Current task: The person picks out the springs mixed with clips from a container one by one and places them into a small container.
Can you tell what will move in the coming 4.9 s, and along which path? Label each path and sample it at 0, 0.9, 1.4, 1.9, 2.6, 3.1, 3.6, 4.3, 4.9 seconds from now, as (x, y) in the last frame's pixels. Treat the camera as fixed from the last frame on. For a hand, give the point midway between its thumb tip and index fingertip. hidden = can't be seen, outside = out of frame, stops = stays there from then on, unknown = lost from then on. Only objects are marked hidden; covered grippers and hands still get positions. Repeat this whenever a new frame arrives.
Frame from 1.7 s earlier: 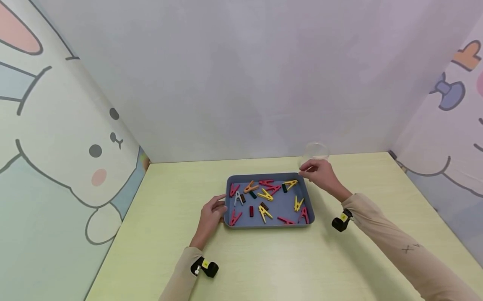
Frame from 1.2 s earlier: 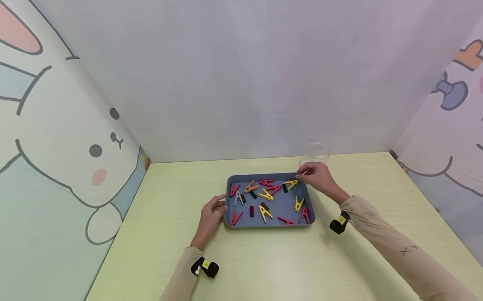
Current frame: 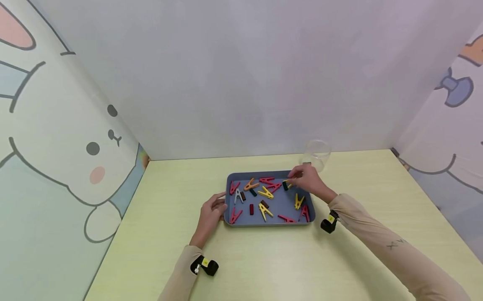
right hand: (289, 182) (285, 188) (284, 190) (283, 191) (286, 188) (288, 184) (288, 183) (292, 182) (294, 183)

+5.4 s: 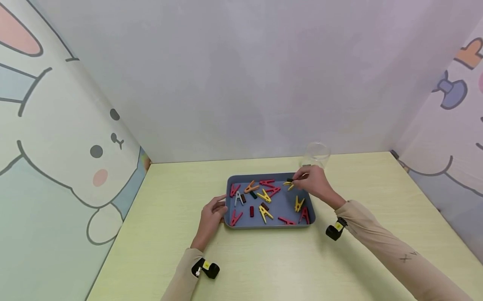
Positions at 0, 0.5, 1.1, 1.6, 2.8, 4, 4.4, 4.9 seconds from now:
dark green spring: (290, 180) (293, 175) (297, 170) (300, 166) (309, 157) (316, 151) (319, 148) (320, 149)
right hand: (294, 183) (298, 178) (302, 172) (306, 169) (315, 159) (323, 150) (326, 148) (328, 149)

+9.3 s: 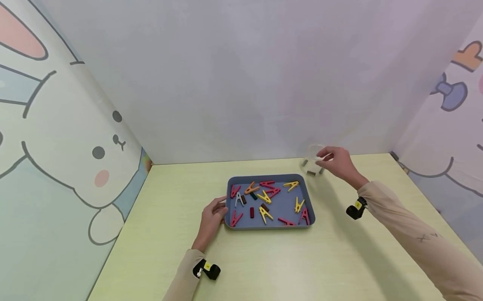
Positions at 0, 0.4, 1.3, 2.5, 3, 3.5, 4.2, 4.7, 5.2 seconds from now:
right hand: (320, 160) (317, 164) (309, 170) (294, 188) (289, 192) (285, 198) (275, 202) (269, 206) (265, 208)

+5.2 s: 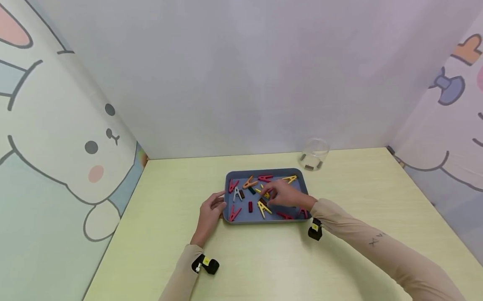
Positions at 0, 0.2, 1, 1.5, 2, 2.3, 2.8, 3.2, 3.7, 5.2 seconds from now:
brown spring: (263, 201) (263, 201) (264, 201) (265, 201) (267, 199) (269, 197) (273, 194) (275, 193) (278, 189) (286, 175)
right hand: (264, 203) (263, 203) (263, 205) (263, 206) (267, 202) (270, 200) (274, 196) (278, 194) (281, 191) (289, 177)

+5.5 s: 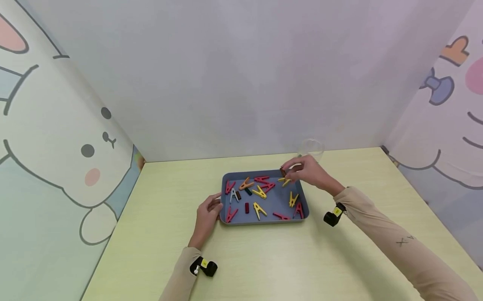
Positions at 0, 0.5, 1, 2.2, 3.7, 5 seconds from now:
brown spring: (283, 172) (287, 169) (290, 165) (299, 157) (308, 149) (313, 147)
right hand: (286, 175) (289, 171) (293, 168) (302, 159) (311, 151) (316, 146)

